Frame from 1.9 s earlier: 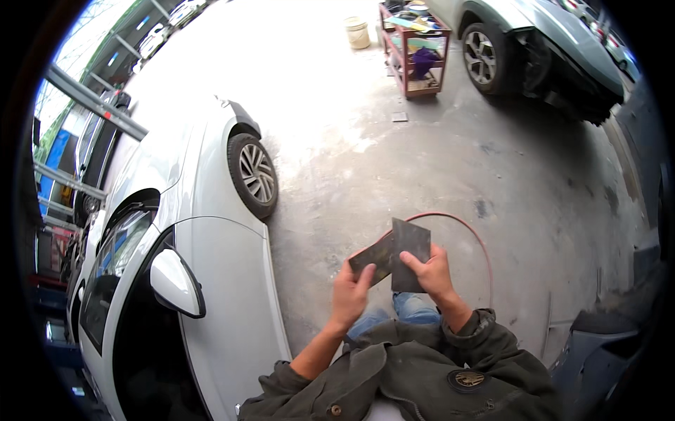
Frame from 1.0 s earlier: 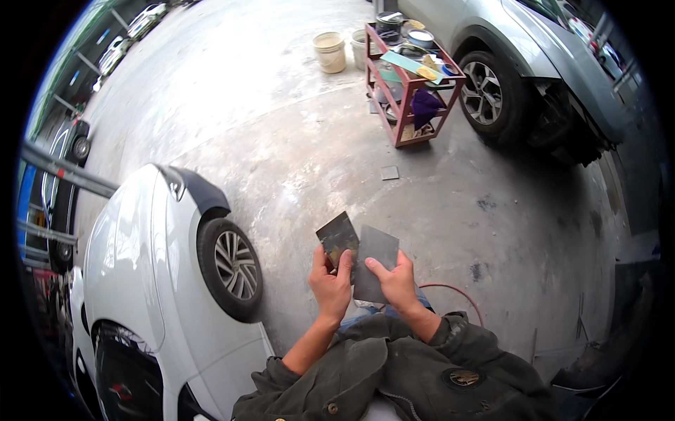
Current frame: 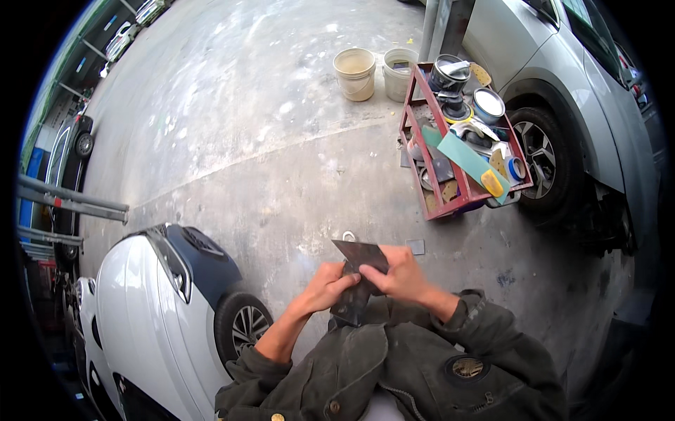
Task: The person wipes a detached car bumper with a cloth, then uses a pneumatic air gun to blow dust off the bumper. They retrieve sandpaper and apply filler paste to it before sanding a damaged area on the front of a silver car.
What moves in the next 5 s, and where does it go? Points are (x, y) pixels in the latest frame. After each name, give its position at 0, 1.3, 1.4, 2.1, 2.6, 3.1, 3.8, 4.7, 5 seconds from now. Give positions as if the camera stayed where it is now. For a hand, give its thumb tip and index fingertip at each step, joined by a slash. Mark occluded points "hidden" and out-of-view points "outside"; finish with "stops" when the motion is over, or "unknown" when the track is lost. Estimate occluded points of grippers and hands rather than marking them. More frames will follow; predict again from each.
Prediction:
metal putty spreader with yellow stains: (351, 300) (343, 87) (341, 90) (334, 55) (366, 56) (386, 56) (385, 57) (373, 58) (375, 58)
plain gray metal putty spreader: (362, 255) (367, 91) (354, 92) (352, 74) (393, 59) (399, 59) (392, 56) (384, 57) (386, 58)
white hardener tube: (455, 67) (455, 67) (455, 67) (455, 67) (455, 67) (455, 67) (493, 110) (497, 103) (497, 103)
left hand: (357, 274)/(359, 277) (336, 83)/(338, 89) (332, 85)/(332, 92) (328, 48)/(333, 51) (359, 40)/(365, 45) (377, 42)/(379, 49) (372, 42)/(373, 47) (361, 44)/(364, 50) (363, 43)/(366, 49)
right hand: (367, 264)/(372, 259) (368, 94)/(365, 94) (368, 97)/(364, 87) (359, 67)/(355, 71) (392, 56)/(382, 55) (447, 78)/(450, 87) (492, 116)/(490, 122) (442, 82)/(444, 82) (445, 80)/(447, 79)

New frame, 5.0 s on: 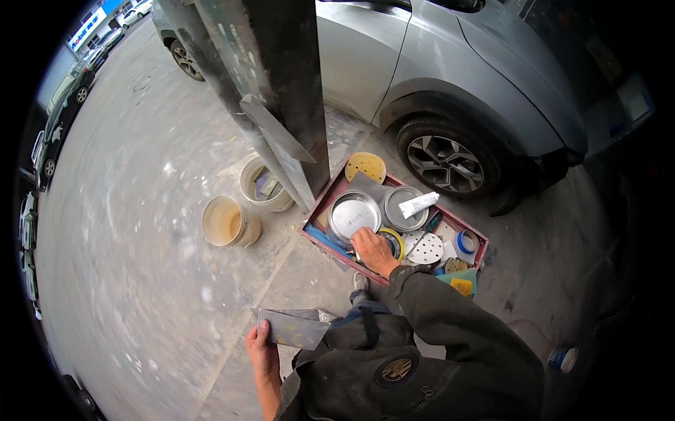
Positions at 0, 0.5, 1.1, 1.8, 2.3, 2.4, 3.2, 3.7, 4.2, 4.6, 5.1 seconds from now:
metal putty spreader with yellow stains: (292, 329) (291, 324) (293, 323) (334, 324) (302, 335) (300, 338) (295, 326) (289, 336) (293, 319) (280, 313) (264, 312)
plain gray metal putty spreader: (298, 314) (298, 308) (313, 297) (331, 284) (340, 250) (341, 244) (352, 206) (356, 198) (360, 191) (357, 220) (290, 290)
round metal filler can lid: (354, 216) (373, 188) (379, 206) stops
left hand: (262, 323)/(270, 321) (262, 314)/(271, 313) (267, 310)/(276, 307) (301, 317)/(309, 309) (277, 337)/(283, 331) (275, 342)/(281, 336) (273, 335)/(274, 327) (271, 346)/(271, 338) (271, 333)/(272, 324) (257, 318)/(260, 311) (237, 309)/(241, 299)
right hand: (356, 243)/(359, 241) (397, 208)/(391, 207) (405, 231)/(406, 229) (350, 278)/(342, 273) (350, 210)/(348, 207) (347, 212)/(344, 209) (357, 208)/(359, 205) (351, 210)/(351, 206) (357, 208)/(357, 200) (368, 216)/(363, 212) (317, 290)/(302, 291)

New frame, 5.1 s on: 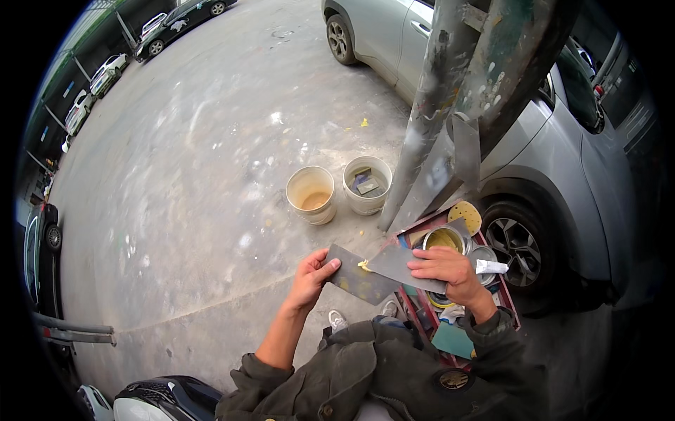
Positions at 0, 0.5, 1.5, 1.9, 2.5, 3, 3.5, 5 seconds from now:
metal putty spreader with yellow stains: (359, 277) (342, 268) (376, 281) (367, 283) (365, 289) (376, 282) (378, 279) (369, 272)
plain gray metal putty spreader: (406, 267) (398, 266) (356, 263) (344, 266) (341, 272) (347, 268) (348, 270) (341, 267)
white hardener tube: (490, 267) (490, 267) (490, 267) (490, 267) (490, 267) (491, 270) (504, 265) (393, 303)
round metal filler can lid: (465, 252) (465, 252) (465, 252) (469, 245) (446, 245) (455, 256) stops
left hand: (337, 261)/(343, 255) (315, 262)/(317, 255) (357, 279)/(358, 272) (348, 285)/(348, 277) (344, 290)/(346, 282) (350, 286)/(349, 281) (356, 284)/(360, 279) (353, 287)/(355, 275)
right hand: (428, 278)/(418, 272) (413, 267)/(404, 259) (471, 268)/(469, 268) (467, 256)/(466, 254) (428, 268)/(431, 268) (491, 268)/(484, 273) (509, 263)/(508, 264) (390, 295)/(388, 285)

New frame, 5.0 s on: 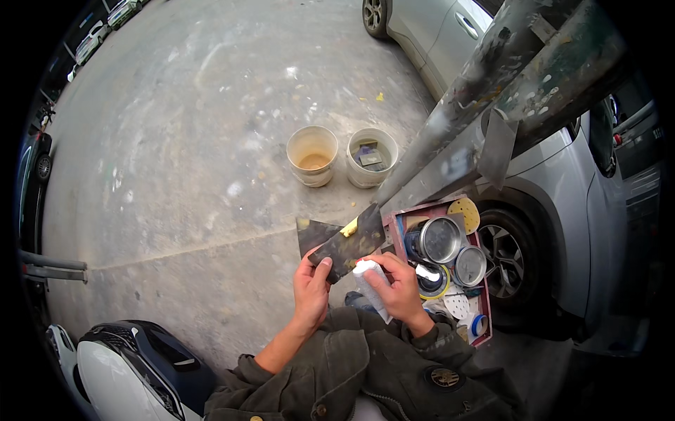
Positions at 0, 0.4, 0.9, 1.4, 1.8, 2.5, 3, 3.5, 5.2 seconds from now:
metal putty spreader with yellow stains: (347, 244) (357, 251) (354, 257) (357, 258) (362, 263) (356, 268) (354, 265) (356, 257) outside
plain gray metal putty spreader: (316, 235) (327, 247) (324, 249) (326, 248) (327, 256) (318, 264) (316, 262) (316, 252) outside
white hardener tube: (372, 285) (367, 275) (361, 274) (364, 275) (364, 280) (358, 286) (363, 291) (378, 306) (471, 264)
left hand: (327, 259)/(331, 246) (342, 275)/(339, 257) (352, 279)/(342, 262) (354, 279)/(343, 261) (354, 286)/(344, 270) (348, 291)/(333, 280) (338, 288)/(331, 278) (335, 274)/(329, 264) outside/(461, 419)
right hand: (369, 274)/(367, 262) (365, 271)/(372, 261) (363, 276)/(371, 269) (365, 281)/(371, 268) (366, 285)/(372, 276) (363, 291)/(367, 281) (362, 287)/(368, 280) (370, 290)/(365, 292) outside

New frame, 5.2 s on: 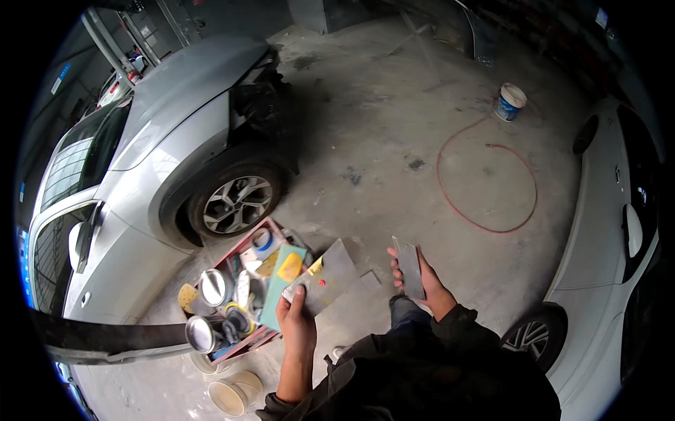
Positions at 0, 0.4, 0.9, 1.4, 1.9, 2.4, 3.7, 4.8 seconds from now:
metal putty spreader with yellow stains: (321, 279) (418, 180) (409, 93) (387, 40) (358, 11) (328, 1) (263, 2) (219, 21)
plain gray metal putty spreader: (409, 269) (464, 183) (418, 99) (398, 27) (371, 2) outside outside (219, 18)
left hand: (301, 288)/(304, 279) (398, 173)/(403, 181) (397, 87)/(399, 93) (375, 36)/(376, 40) (348, 9)/(349, 13) outside/(322, 2) (259, 2)/(260, 3) (217, 21)/(218, 22)
right hand: (413, 249)/(391, 251) (464, 171)/(464, 174) (418, 91)/(426, 101) (402, 27)/(398, 26) (369, 7)/(364, 4) outside outside (223, 17)/(221, 17)

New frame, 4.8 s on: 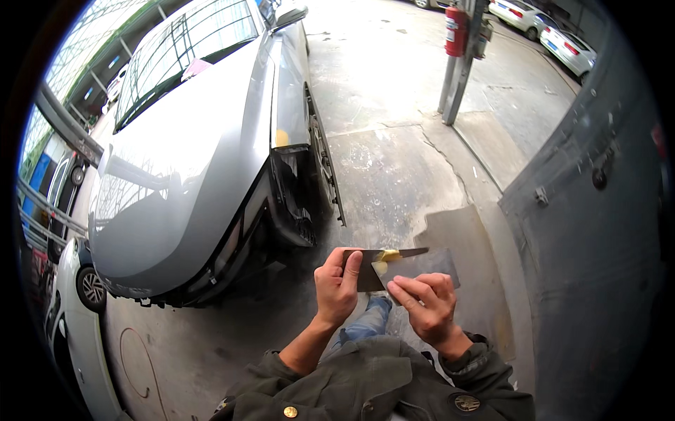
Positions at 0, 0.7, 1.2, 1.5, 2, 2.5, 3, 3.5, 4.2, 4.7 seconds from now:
metal putty spreader with yellow stains: (369, 267) (322, 152) (340, 126) (343, 131) (355, 134) (352, 129) (351, 133) (366, 134) (348, 130) (367, 127)
plain gray metal putty spreader: (420, 272) (352, 128) (342, 96) (345, 107) (350, 105) (348, 98) (352, 105) (362, 102) (360, 104) (359, 95)
left hand: (357, 254)/(360, 256) (306, 151)/(309, 155) (326, 128)/(329, 133) (335, 134)/(337, 139) (345, 140)/(346, 146) (339, 131)/(341, 136) (343, 136)/(343, 141) (347, 140)/(351, 144) (344, 138)/(345, 141) (353, 134)/(355, 140)
right hand: (406, 298)/(396, 283) (360, 139)/(348, 129) (357, 102)/(345, 99) (373, 111)/(355, 109) (362, 101)/(352, 97) (368, 105)/(355, 103) (374, 114)/(359, 109) (367, 100)/(360, 102) (385, 113)/(367, 108) (364, 91)/(356, 93)

